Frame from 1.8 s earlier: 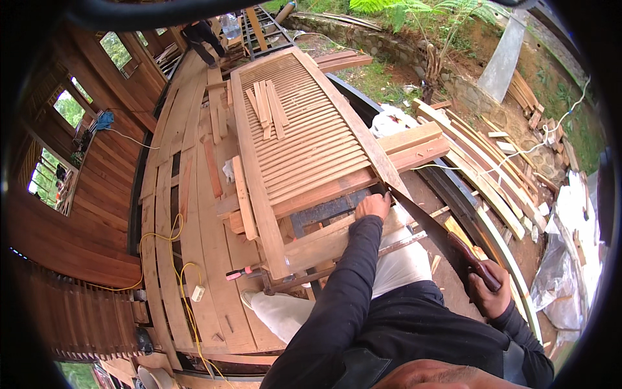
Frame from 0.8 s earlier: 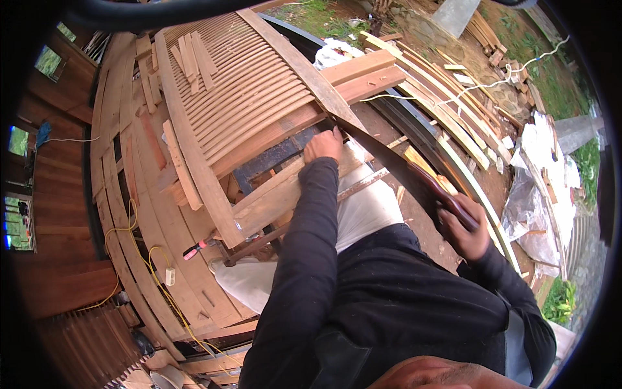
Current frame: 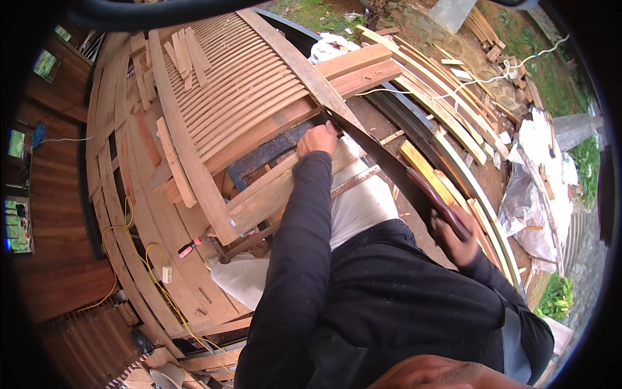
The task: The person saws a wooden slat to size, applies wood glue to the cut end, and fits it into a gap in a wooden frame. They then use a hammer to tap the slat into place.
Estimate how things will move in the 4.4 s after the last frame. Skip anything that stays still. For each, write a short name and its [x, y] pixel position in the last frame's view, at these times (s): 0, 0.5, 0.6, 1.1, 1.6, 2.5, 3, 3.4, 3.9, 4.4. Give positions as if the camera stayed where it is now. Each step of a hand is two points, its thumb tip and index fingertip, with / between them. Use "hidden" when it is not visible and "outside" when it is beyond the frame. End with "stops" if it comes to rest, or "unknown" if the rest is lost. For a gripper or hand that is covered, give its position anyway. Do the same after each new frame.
hand saw with reddish-brown handle: [400, 176] [393, 177] [385, 162] [399, 187] [385, 167] [382, 109] [280, 58] [282, 78] [284, 55] [403, 122]
thin wooden slat: [279, 170] [279, 171] [280, 169] [278, 171] [278, 170] [278, 173] [280, 184] [282, 184] [280, 178] [280, 173]
left hand: [329, 122]/[323, 135] [330, 122]/[324, 135] [331, 122]/[325, 134] [328, 122]/[322, 136] [329, 121]/[323, 135] [326, 133]/[319, 140] [328, 146]/[319, 153] [334, 150]/[324, 154] [336, 144]/[325, 146] [328, 132]/[325, 141]
right hand: [438, 223]/[436, 220] [427, 226]/[425, 223] [420, 221]/[420, 218] [426, 235]/[425, 229] [418, 222]/[416, 217] [408, 169]/[412, 155] [303, 75]/[295, 61] [294, 83]/[290, 77] [317, 87]/[317, 72] [480, 148]/[475, 129]

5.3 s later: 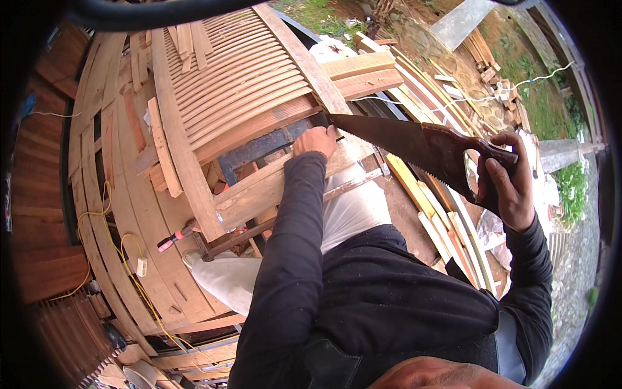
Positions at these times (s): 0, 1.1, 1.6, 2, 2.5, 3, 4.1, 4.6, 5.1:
hand saw with reddish-brown handle: [418, 145] [418, 142] [410, 140] [415, 138] [417, 134] [414, 125] [420, 120] [418, 121] [422, 114]
right hand: [491, 160]/[493, 137] [488, 155]/[488, 138] [477, 151]/[478, 136] [483, 146]/[482, 130] [487, 140]/[486, 123] [485, 120]/[482, 106] [488, 105]/[482, 92] [484, 105]/[479, 92] [498, 107]/[492, 93]

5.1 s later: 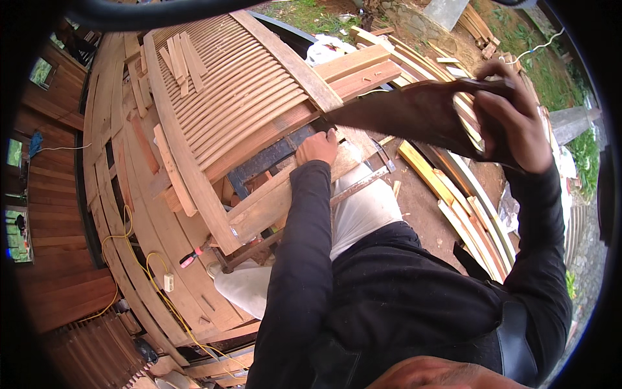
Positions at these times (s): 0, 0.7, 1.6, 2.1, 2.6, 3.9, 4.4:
hand saw with reddish-brown handle: [408, 111] [336, 80] [398, 119] [397, 113] [404, 123] [310, 91] [313, 95]
left hand: [331, 131]/[324, 141] [329, 144]/[322, 146] [326, 134]/[321, 144] [324, 135]/[319, 144] [322, 134]/[317, 142] [334, 147]/[329, 133] [332, 146]/[327, 140]
right hand: [488, 91]/[480, 75] [390, 114]/[390, 88] [461, 113]/[454, 99] [454, 103]/[447, 92] [456, 122]/[449, 104] [349, 127]/[346, 104] [347, 133]/[347, 112]

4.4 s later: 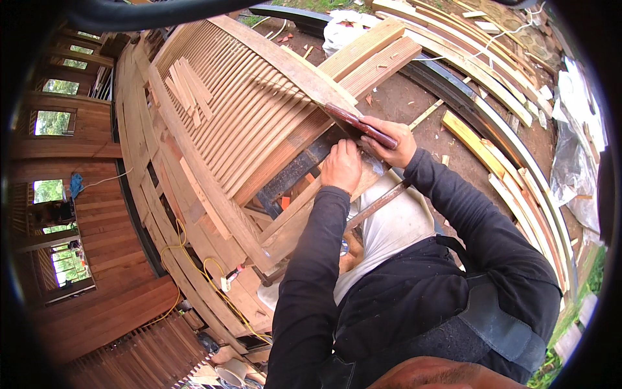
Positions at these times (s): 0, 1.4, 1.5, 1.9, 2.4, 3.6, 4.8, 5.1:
hand saw with reddish-brown handle: [321, 105] [313, 116] [315, 109] [328, 124] [373, 173] [364, 245] [372, 238] [397, 191]
left hand: [357, 152]/[350, 146] [336, 147]/[337, 161] [336, 146]/[337, 160] [338, 147]/[339, 159] [350, 144]/[343, 154] [360, 146]/[344, 151] [358, 144]/[342, 147] [352, 145]/[338, 151]
right hand: [367, 140]/[362, 118] [389, 130]/[388, 126] [389, 132]/[389, 127] [410, 141]/[408, 132] [485, 167]/[482, 152] [506, 217]/[494, 186] [518, 175]/[498, 153] [572, 165]/[553, 107]

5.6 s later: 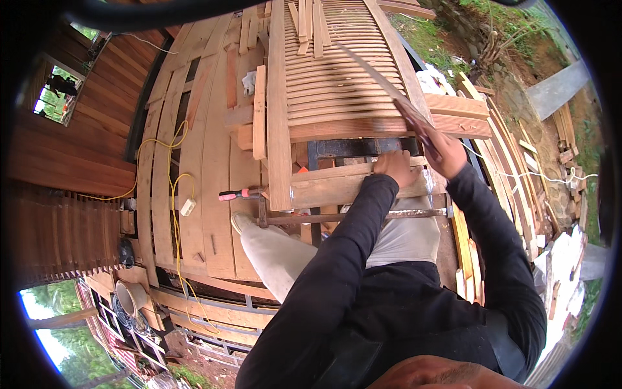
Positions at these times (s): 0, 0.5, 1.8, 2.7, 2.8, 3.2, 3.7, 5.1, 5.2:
hand saw with reddish-brown handle: [394, 95] [384, 83] [399, 87] stops
thin wooden slat: [354, 170] [353, 177] [348, 166] [348, 179] [349, 179] [349, 180] [354, 181] stops
left hand: [420, 169]/[403, 161] [415, 174]/[400, 167] [398, 168]/[388, 159] [407, 170]/[395, 171] [407, 172]/[395, 174] [407, 174]/[396, 176] [410, 178]/[395, 179] [411, 179]/[400, 183] [411, 178]/[401, 182]
right hand: [427, 149]/[425, 127] [421, 136]/[412, 114] [413, 162]/[414, 156] [434, 179]/[439, 173] [434, 179]/[439, 172] [436, 179]/[440, 173] [419, 179]/[438, 175] [436, 170]/[437, 174] [436, 172]/[439, 175]

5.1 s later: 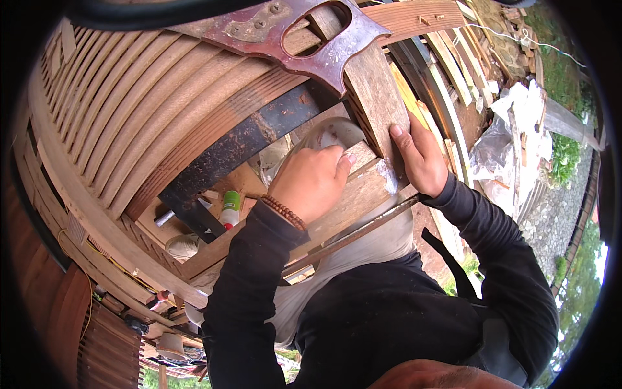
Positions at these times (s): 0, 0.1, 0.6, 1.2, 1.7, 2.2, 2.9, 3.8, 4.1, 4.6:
thin wooden slat: [264, 212] [263, 211] [268, 212] [270, 212] [270, 213] [277, 212] [256, 236] stops
left hand: [350, 159]/[331, 167] [349, 156]/[332, 164] [334, 164]/[313, 175] [335, 167]/[313, 178] [339, 163]/[314, 178] [339, 156]/[317, 172] outside outside outside outside
right hand: [393, 126]/[391, 117] [393, 128]/[394, 116] [394, 135]/[391, 110] [391, 139]/[391, 112] [389, 141]/[392, 111] [390, 134]/[390, 108] [385, 97]/[376, 84] [384, 86]/[372, 67] [383, 88]/[374, 68] [384, 89]/[373, 72]

